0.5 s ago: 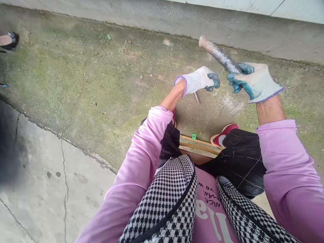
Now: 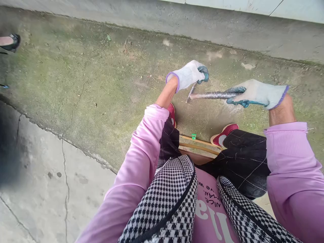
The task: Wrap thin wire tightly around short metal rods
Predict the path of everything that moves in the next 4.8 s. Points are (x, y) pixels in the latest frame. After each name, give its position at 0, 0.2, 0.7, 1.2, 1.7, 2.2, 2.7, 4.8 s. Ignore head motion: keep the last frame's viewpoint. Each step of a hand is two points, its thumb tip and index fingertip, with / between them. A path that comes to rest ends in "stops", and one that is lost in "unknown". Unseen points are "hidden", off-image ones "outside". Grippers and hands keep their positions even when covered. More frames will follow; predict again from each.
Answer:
wooden stick wound with silver wire: (215, 96) (216, 91) (219, 80) (215, 85) (225, 65) (215, 91) (222, 75) (223, 84)
short thin metal rod: (191, 92) (189, 91) (200, 93) (197, 94) (198, 94) (201, 96) (203, 97) (200, 103)
left hand: (209, 80)/(208, 83) (212, 82)/(212, 83) (207, 84)/(208, 86) (212, 74)/(210, 77) (213, 87)/(217, 90) (208, 76)/(209, 79) (213, 84)/(210, 87) (209, 85)/(210, 89)

